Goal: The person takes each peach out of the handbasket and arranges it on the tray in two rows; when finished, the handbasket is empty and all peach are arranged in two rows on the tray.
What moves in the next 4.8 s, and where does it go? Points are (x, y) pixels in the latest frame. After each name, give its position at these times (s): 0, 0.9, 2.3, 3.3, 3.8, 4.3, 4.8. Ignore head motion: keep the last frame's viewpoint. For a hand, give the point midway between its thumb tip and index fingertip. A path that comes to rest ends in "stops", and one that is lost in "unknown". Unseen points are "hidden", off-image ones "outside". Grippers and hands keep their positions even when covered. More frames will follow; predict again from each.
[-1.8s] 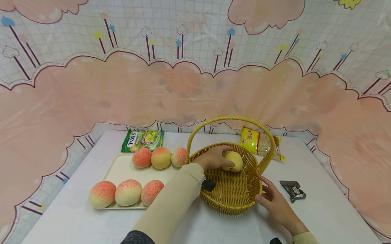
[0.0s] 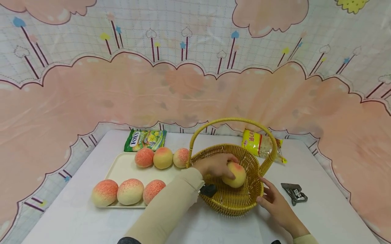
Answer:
yellow peach with a pink blush: (234, 175) (218, 183) (138, 157) (120, 157) (122, 156) stops
left hand: (232, 171) (215, 179) (135, 154) (117, 153) (119, 153) stops

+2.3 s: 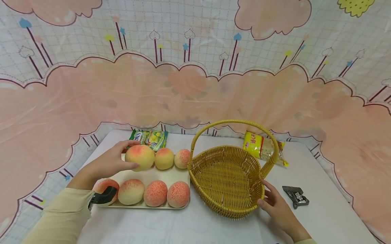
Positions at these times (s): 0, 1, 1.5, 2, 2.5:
yellow peach with a pink blush: (140, 157) (122, 157) (124, 156) stops
left hand: (137, 154) (119, 153) (120, 153) stops

